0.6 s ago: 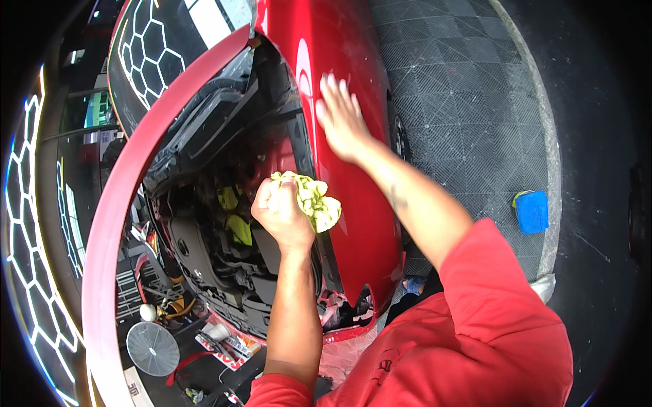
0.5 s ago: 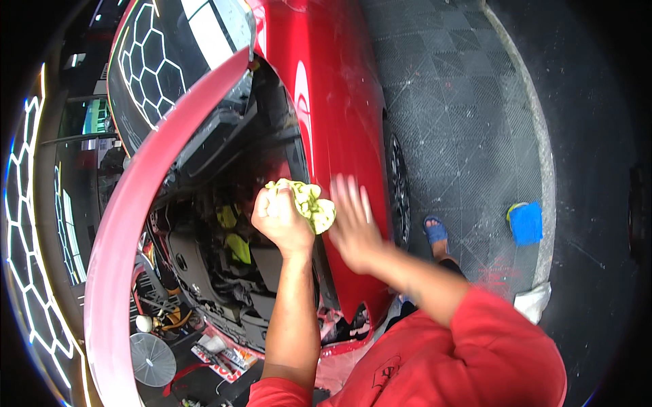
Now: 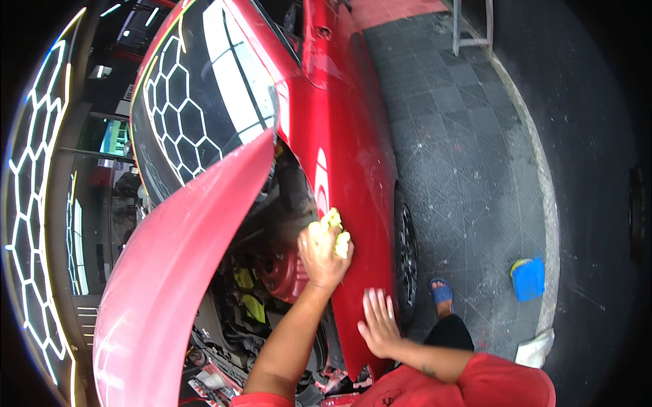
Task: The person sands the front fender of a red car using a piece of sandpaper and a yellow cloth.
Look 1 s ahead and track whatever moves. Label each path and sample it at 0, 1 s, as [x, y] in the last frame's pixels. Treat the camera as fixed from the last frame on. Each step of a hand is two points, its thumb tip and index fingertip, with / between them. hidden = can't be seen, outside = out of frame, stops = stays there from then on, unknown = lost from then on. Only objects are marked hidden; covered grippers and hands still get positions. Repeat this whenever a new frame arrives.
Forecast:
right hand: [359, 306]/[369, 276] [375, 239]/[382, 218]

